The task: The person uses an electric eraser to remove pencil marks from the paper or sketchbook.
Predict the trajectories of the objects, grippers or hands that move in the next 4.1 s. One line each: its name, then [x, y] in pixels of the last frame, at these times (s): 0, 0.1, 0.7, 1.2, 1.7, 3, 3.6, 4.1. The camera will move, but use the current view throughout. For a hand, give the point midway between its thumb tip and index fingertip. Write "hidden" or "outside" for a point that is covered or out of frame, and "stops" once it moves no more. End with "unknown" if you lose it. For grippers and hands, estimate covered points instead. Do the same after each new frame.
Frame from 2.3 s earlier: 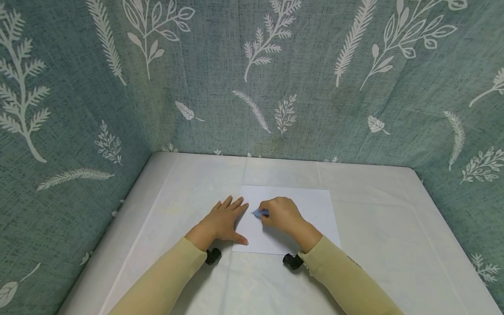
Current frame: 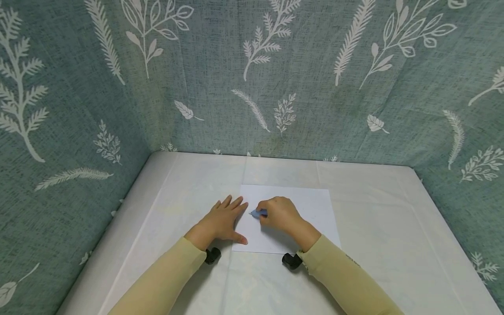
blue electric eraser: [259, 214] [261, 211] [268, 210] [287, 211] [314, 213] [351, 216] stops
right hand: [254, 213] [254, 212] [260, 211] [277, 211] [303, 211] [340, 214] [340, 212] [340, 210]

